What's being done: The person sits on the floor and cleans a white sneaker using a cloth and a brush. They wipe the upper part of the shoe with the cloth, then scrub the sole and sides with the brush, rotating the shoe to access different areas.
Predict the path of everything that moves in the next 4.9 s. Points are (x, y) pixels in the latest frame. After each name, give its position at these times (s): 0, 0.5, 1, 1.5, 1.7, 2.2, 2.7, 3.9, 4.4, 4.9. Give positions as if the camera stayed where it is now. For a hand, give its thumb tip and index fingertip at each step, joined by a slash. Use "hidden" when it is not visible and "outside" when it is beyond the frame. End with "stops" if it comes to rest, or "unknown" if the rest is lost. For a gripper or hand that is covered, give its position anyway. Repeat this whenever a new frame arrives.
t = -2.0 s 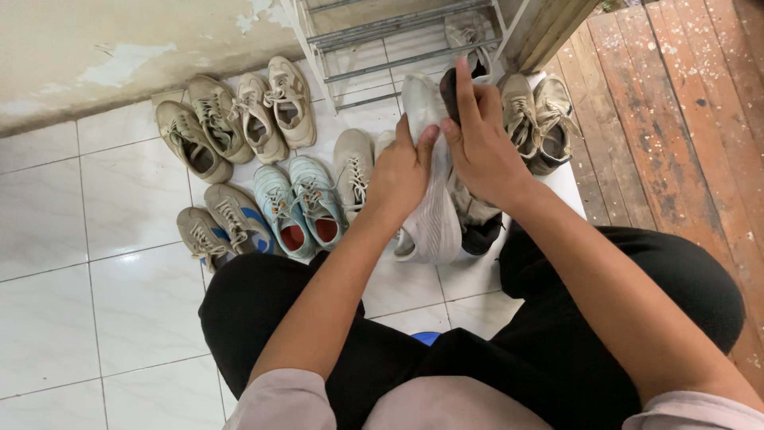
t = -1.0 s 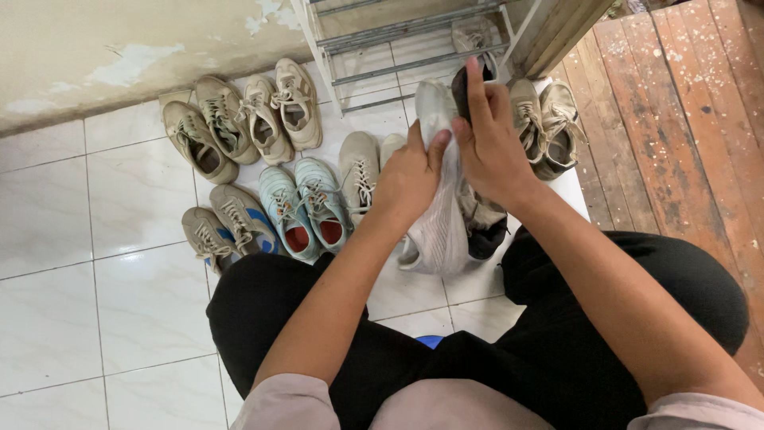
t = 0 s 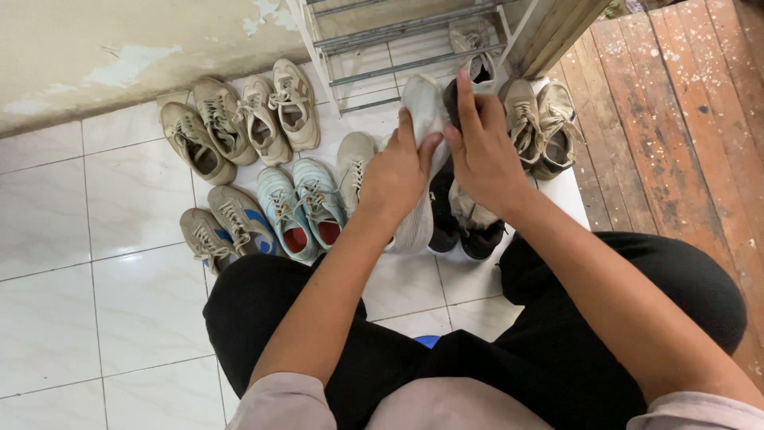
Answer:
white knit sneaker: (425, 167) (424, 166) (424, 171) (429, 175) (438, 184) (406, 158) (444, 188) (437, 173) (417, 162) (439, 180)
dark shoe brush: (455, 104) (449, 122) (446, 128) (448, 126) (459, 95) (432, 153) (467, 90) (465, 93) (440, 129) (461, 82)
left hand: (436, 138)/(399, 110) (424, 121)/(391, 103) (422, 120)/(393, 109) (422, 120)/(404, 117) (446, 143)/(416, 121) (389, 99)/(384, 101) (453, 146)/(422, 125) (440, 134)/(407, 117) (402, 105)/(390, 108) (446, 144)/(414, 121)
right hand: (450, 132)/(467, 74) (445, 146)/(460, 91) (440, 153)/(458, 96) (440, 150)/(465, 96) (454, 123)/(472, 66) (429, 179)/(438, 129) (462, 115)/(476, 58) (460, 121)/(472, 66) (432, 154)/(442, 102) (458, 112)/(467, 58)

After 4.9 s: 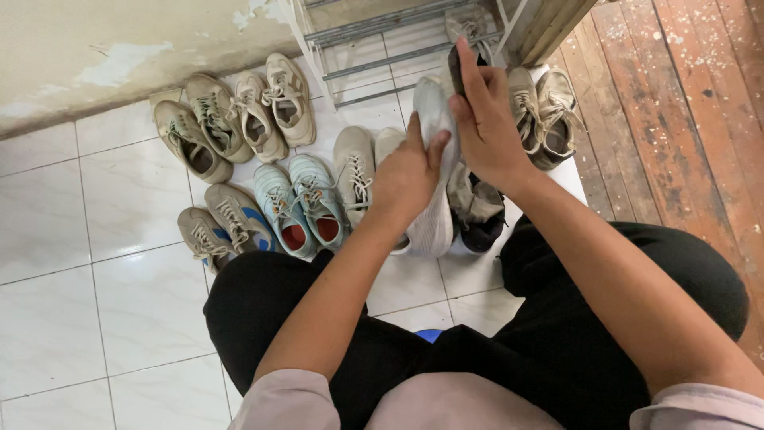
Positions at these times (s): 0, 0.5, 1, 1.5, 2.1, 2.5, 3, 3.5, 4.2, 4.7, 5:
white knit sneaker: (437, 173) (409, 152) (439, 169) (405, 147) (439, 177) (406, 150) (441, 174) (406, 147) (417, 171) (395, 162) (420, 179)
dark shoe brush: (458, 73) (435, 134) (463, 69) (434, 140) (463, 75) (430, 146) (468, 66) (435, 132) (446, 131) (433, 169) (447, 120)
left hand: (444, 136)/(411, 114) (390, 94)/(372, 99) (446, 136)/(411, 113) (388, 92)/(372, 90) (449, 142)/(417, 116) (388, 96)/(381, 94) (454, 147)/(421, 116) (383, 86)/(378, 89) (406, 105)/(402, 116) (374, 93)/(375, 106) (410, 112)/(410, 123)
right hand: (456, 104)/(464, 48) (433, 159)/(434, 110) (458, 99)/(468, 44) (430, 163)/(435, 115) (459, 104)/(470, 47) (429, 171)/(432, 123) (461, 97)/(476, 44) (437, 158)/(434, 109) (458, 142)/(429, 113) (463, 170)/(415, 159) (463, 133)/(429, 104)

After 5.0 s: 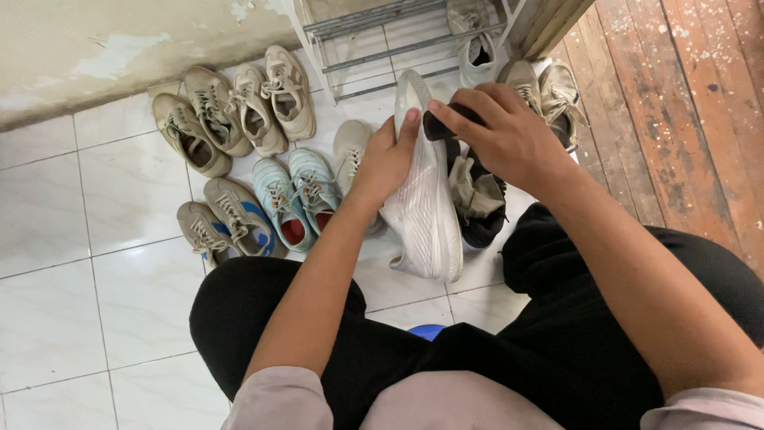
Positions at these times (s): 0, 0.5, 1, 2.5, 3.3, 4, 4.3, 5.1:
white knit sneaker: (423, 179) (412, 175) (401, 168) (413, 174) (422, 172) (414, 165) (429, 171) (433, 173)
dark shoe brush: (449, 121) (441, 150) (435, 169) (449, 126) (452, 115) (440, 119) (450, 87) (446, 81)
left hand: (413, 113)/(412, 123) (402, 108)/(399, 117) (376, 96)/(381, 107) (425, 137)/(390, 86) (436, 140)/(395, 86) (414, 124)/(376, 81) (439, 136)/(397, 88) (433, 130)/(398, 88)
right hand: (465, 133)/(431, 104) (468, 155)/(422, 140) (462, 173)/(415, 157) (456, 148)/(427, 116) (459, 139)/(435, 100) (440, 151)/(437, 94) (450, 121)/(450, 63) (447, 112)/(445, 56)

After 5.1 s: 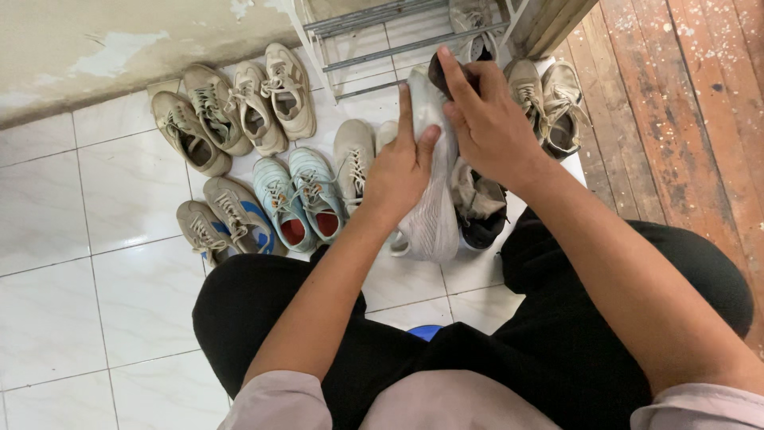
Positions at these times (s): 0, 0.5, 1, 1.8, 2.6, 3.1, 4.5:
white knit sneaker: (434, 171) (400, 153) (442, 179) (435, 177) (388, 159) (394, 161) (469, 99)
dark shoe brush: (448, 78) (425, 131) (452, 74) (443, 85) (425, 166) (435, 184) (520, 97)
left hand: (434, 128)/(399, 85) (377, 92)/(342, 66) (443, 140)/(410, 99) (433, 130)/(399, 92) (360, 96)/(336, 80) (371, 96)/(350, 76) (453, 150)/(424, 133)
right hand: (449, 109)/(446, 52) (425, 160)/(413, 110) (450, 106)/(450, 49) (441, 115)/(442, 59) (433, 189)/(404, 159) (441, 207)/(411, 179) (480, 103)/(502, 95)

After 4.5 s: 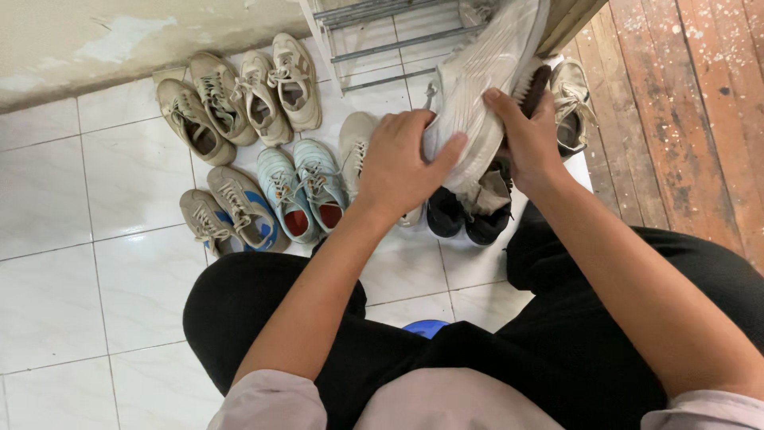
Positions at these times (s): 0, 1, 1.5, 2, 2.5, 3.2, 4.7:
white knit sneaker: (480, 90) (424, 96) (426, 96) (434, 102) (429, 93) stops
dark shoe brush: (532, 88) (454, 149) (460, 133) (469, 105) (455, 147) (449, 165) (454, 162)
left hand: (462, 141)/(433, 123) (404, 106)/(393, 102) (396, 104)/(399, 98) (407, 111)/(408, 106) (406, 104)/(406, 97) (415, 110)/(403, 105) (418, 104)/(405, 99)
right hand: (492, 93)/(513, 86) (448, 173)/(445, 116) (454, 155)/(457, 98) (463, 126)/(464, 72) (449, 171)/(439, 124) (447, 185)/(427, 148) (451, 186)/(435, 144)

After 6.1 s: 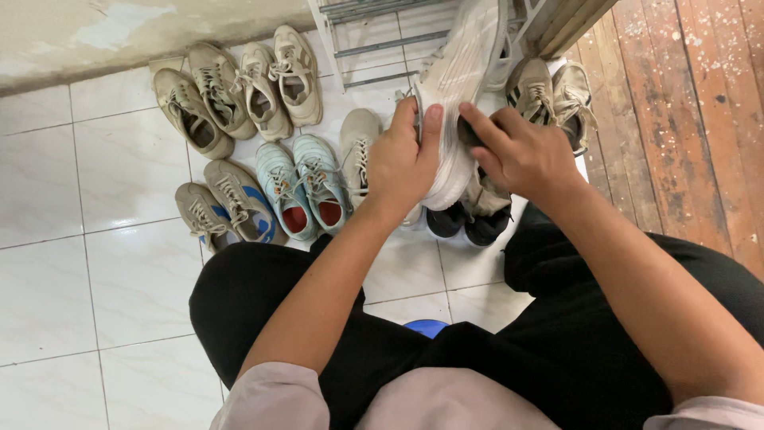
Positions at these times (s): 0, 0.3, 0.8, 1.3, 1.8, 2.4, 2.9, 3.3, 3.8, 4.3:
white knit sneaker: (452, 100) (450, 100) (457, 106) (452, 103) (472, 120) (467, 125) (452, 114) (468, 120) (434, 104) (442, 104)
dark shoe brush: (473, 131) (479, 115) (485, 117) (482, 125) (542, 51) (527, 66) (481, 124) (538, 50) (454, 156) (472, 117)
left hand: (438, 110)/(425, 108) (432, 108)/(425, 102) (431, 114)/(434, 108) (417, 107)/(429, 107) (436, 121)/(442, 122) (436, 127)/(439, 132) (421, 119)/(423, 110) (440, 131)/(439, 128) (409, 111)/(407, 109) (417, 118)/(415, 114)
right hand: (471, 149)/(464, 107) (474, 133)/(478, 81) (480, 138)/(477, 89) (477, 146)/(475, 96) (529, 75)/(542, 29) (516, 87)/(520, 44) (476, 146)/(472, 99) (531, 75)/(539, 24) (451, 180)/(440, 135) (466, 138)/(464, 89)

